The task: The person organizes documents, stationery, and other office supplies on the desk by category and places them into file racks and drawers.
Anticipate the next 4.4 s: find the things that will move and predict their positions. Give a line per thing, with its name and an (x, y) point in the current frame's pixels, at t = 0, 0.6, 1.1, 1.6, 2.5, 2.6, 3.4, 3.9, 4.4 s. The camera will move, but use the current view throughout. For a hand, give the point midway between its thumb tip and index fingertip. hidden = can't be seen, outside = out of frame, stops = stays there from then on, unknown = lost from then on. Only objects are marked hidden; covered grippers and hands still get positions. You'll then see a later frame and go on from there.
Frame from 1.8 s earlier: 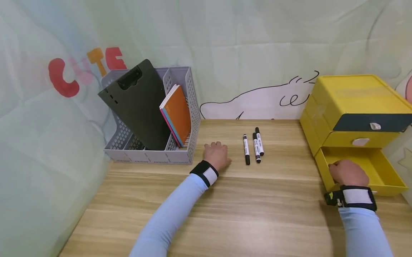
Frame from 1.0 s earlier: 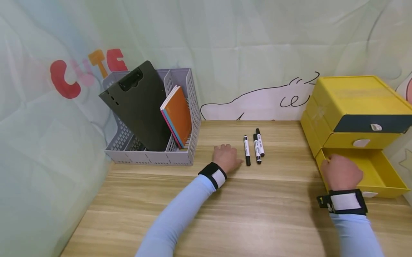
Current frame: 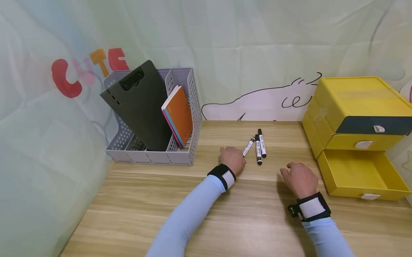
black and white marker: (247, 149) (237, 146) (263, 154) (264, 166) (306, 158) (315, 158) (342, 165) (333, 174) (333, 175)
left hand: (232, 159) (222, 154) (237, 155) (243, 161) (221, 155) stops
right hand: (277, 168) (276, 169) (271, 162) (263, 169) (299, 168) (308, 170) (339, 175) (332, 177) (328, 173)

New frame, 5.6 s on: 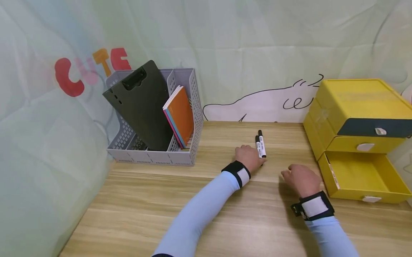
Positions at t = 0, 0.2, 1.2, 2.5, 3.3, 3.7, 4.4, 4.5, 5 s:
black and white marker: (259, 150) (259, 150) (254, 147) (299, 161) (352, 168) (344, 167) (334, 166) (336, 172) (336, 172)
left hand: (250, 160) (251, 161) (243, 162) (241, 162) (229, 157) (228, 157) (231, 157) (232, 157) (251, 156)
right hand: (278, 171) (278, 171) (272, 167) (289, 163) (345, 173) (342, 171) (329, 170) (328, 170) (310, 161)

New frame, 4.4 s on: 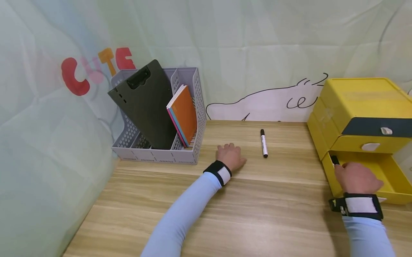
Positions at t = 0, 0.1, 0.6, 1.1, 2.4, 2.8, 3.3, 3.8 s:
black and white marker: (264, 143) (264, 143) (264, 143) (261, 144) (285, 158) (286, 159) (306, 160) (342, 164)
left hand: (233, 156) (235, 156) (254, 155) (252, 159) (262, 168) (269, 173) (242, 163) (227, 155)
right hand: (332, 170) (332, 170) (313, 160) (293, 164) (274, 165) (276, 164) (297, 163) (334, 174)

